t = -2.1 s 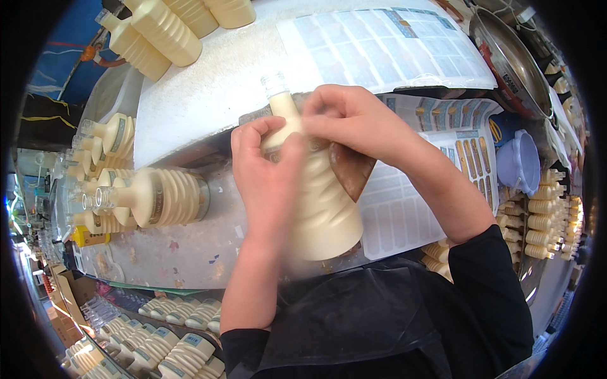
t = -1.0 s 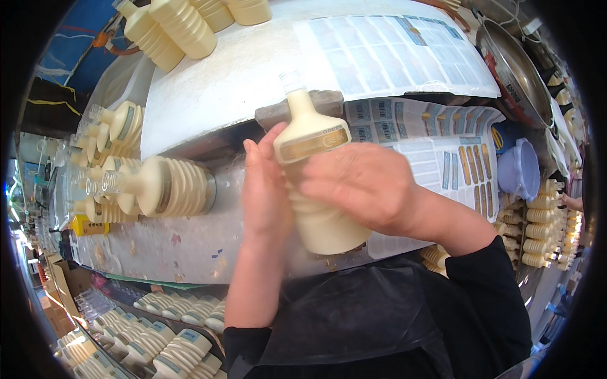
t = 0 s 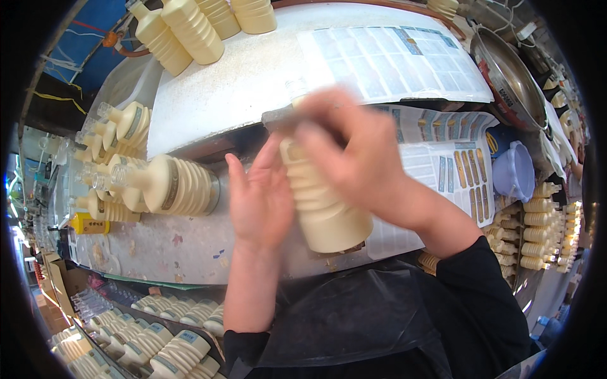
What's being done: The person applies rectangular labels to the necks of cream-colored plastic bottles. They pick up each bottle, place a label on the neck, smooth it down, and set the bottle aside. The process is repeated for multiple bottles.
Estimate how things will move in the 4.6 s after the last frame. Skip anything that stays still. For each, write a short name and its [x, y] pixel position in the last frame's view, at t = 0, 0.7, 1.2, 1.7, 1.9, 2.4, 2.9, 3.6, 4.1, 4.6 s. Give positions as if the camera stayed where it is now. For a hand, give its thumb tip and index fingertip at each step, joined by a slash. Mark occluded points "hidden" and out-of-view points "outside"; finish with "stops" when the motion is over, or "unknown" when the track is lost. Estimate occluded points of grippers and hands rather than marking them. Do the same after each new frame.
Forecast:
brown flat scraper: [308, 123] [344, 98] [341, 104] [343, 123] [353, 116] [314, 156] [341, 124] [362, 179] [356, 180] [349, 138]
left hand: [225, 153]/[287, 127] [276, 148]/[279, 133] [338, 196]/[282, 146] [332, 197]/[267, 149] [331, 197]/[268, 149] [327, 179]/[297, 147] [305, 150]/[298, 141] [270, 141]/[295, 137] [312, 169]/[265, 140] [318, 182]/[269, 146]
right hand: [311, 134]/[308, 117] [350, 104]/[349, 81] [347, 109]/[346, 86] [353, 121]/[350, 94] [358, 119]/[360, 96] [325, 188]/[311, 173] [347, 126]/[345, 108] [340, 129]/[330, 130] [333, 131]/[323, 130] [355, 130]/[354, 117]

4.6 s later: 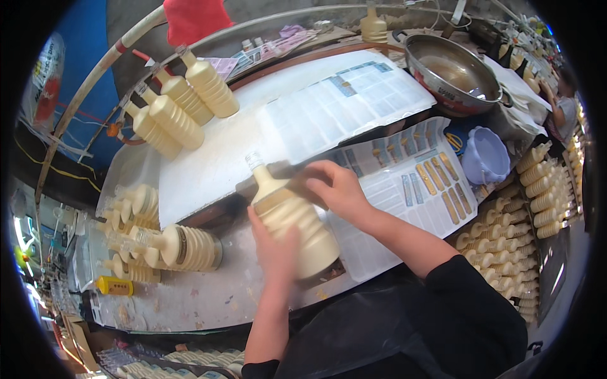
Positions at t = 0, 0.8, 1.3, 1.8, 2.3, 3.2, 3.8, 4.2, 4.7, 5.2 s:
brown flat scraper: [308, 188] [373, 123] hidden hidden hidden [357, 268] [360, 261] [347, 270] [356, 273] [357, 271]
blue-gray rectangular label with gold emblem: [345, 87] [348, 88] [350, 115] [299, 261] [307, 259] stops
left hand: [291, 228]/[249, 208] [297, 239]/[262, 216] [282, 238]/[256, 221] [309, 273]/[270, 245] [292, 260]/[273, 243] [293, 253]/[273, 237] [272, 260]/[269, 238] [300, 254]/[270, 239] [292, 259]/[271, 241] [296, 258]/[272, 240]
right hand: [310, 180]/[309, 170] [359, 103]/[356, 102] [365, 137]/[359, 128] [332, 259]/[323, 260] [351, 252]/[334, 254] [318, 248]/[320, 228] [323, 243]/[321, 228] [312, 247]/[322, 208] [320, 249]/[324, 226] [319, 248]/[323, 227]

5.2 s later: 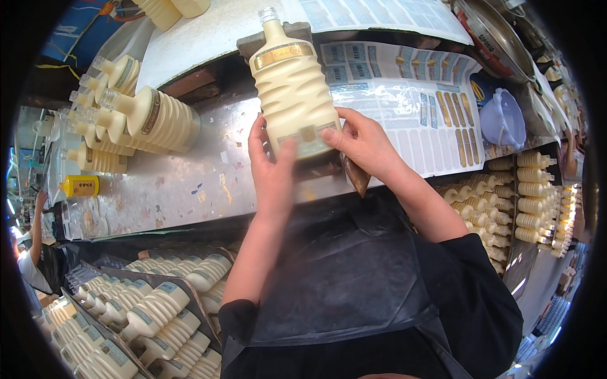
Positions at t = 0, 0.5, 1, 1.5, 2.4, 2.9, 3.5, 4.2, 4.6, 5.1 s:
brown flat scraper: [357, 174] [359, 174] [363, 170] [371, 163] [361, 177] [354, 174] [353, 125] [324, 123] [351, 128] [321, 145]
blue-gray rectangular label with gold emblem: [307, 138] [308, 136] [309, 135] [320, 130] [303, 140] [301, 139] [303, 139] [305, 139] [308, 138] [303, 139]
left hand: [291, 138]/[263, 116] [284, 141]/[268, 120] [293, 148]/[268, 121] [314, 154]/[275, 122] [292, 158]/[263, 129] [275, 143]/[264, 127] [285, 143]/[263, 123] [290, 136]/[259, 117] [276, 135]/[264, 116] [302, 157]/[266, 126]
right hand: [321, 133]/[326, 114] [326, 131]/[326, 115] [335, 123]/[329, 112] [352, 116]/[339, 115] [345, 134]/[330, 115] [325, 133]/[321, 118] [350, 113]/[341, 106] [331, 134]/[330, 110] [358, 124]/[362, 103] [339, 147]/[339, 141]

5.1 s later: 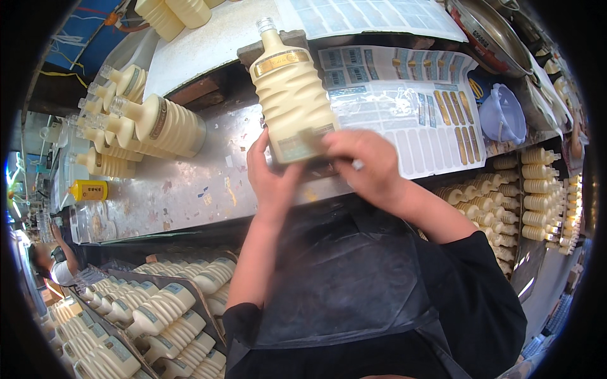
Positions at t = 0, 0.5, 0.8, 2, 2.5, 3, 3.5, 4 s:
brown flat scraper: [320, 147] [314, 143] [317, 140] [331, 128] [325, 155] [339, 150] [337, 135] [320, 163]
blue-gray rectangular label with gold emblem: [303, 143] [314, 140] [317, 137] [309, 142] stops
left hand: [303, 160]/[268, 131] [312, 153]/[279, 126] [311, 151]/[280, 125] [312, 159]/[276, 128] [300, 142]/[265, 123] [292, 135]/[265, 121] [287, 140]/[263, 123] [275, 141]/[266, 124]
right hand: [337, 149]/[336, 143] [337, 156]/[323, 148] [324, 171]/[312, 158] [332, 130]/[335, 113] [330, 144]/[335, 128] [343, 140]/[345, 126] [345, 128]/[339, 109] [341, 160]/[337, 157]

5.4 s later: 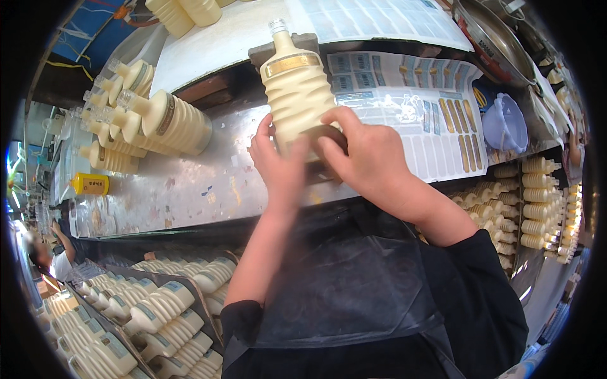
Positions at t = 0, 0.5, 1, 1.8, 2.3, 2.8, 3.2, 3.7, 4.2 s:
brown flat scraper: [324, 144] [353, 142] [349, 121] [350, 135] [351, 144] [337, 153] [363, 106] [337, 85] [293, 97]
blue-gray rectangular label with gold emblem: hidden [315, 145] [313, 144] [327, 139] [318, 142] [310, 149] [317, 150] [319, 155] [316, 170]
left hand: [293, 138]/[270, 120] [289, 136]/[267, 119] [283, 140]/[274, 123] [261, 145]/[278, 131] [306, 137]/[268, 118] [290, 141]/[267, 120] [264, 120]/[257, 104] [267, 75]/[276, 68] [257, 51]/[273, 46]
right hand: [328, 135]/[335, 118] [358, 132]/[360, 119] [354, 129]/[355, 116] [292, 184]/[281, 176] [353, 136]/[360, 122] [343, 146]/[348, 131] [363, 101]/[365, 86] [339, 74]/[338, 66] [318, 106]/[308, 81]

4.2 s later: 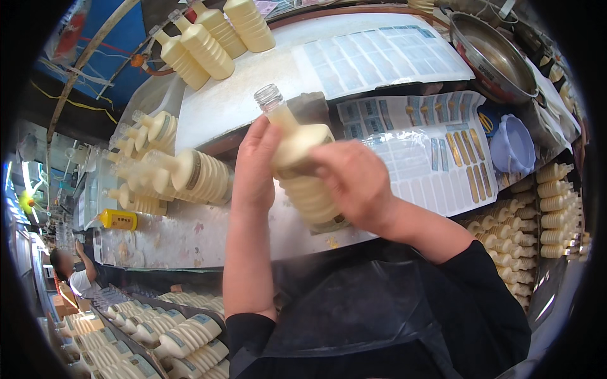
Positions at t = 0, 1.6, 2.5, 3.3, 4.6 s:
cream ribbed bottle: [307, 172] [163, 239] [130, 210] stops
brown flat scraper: [303, 166] [352, 177] [226, 41] [226, 50] hidden
cream ribbed bottle: [208, 50] [208, 50] [208, 50] [214, 74] [308, 172]
left hand: [269, 120]/[284, 109] [139, 234]/[138, 247] [116, 210]/[106, 215] [191, 170]/[152, 155] [314, 179]/[283, 152]
right hand: [327, 171]/[315, 153] [352, 169]/[345, 154] [194, 32]/[207, 14] [176, 38]/[189, 35] [504, 56]/[503, 65]

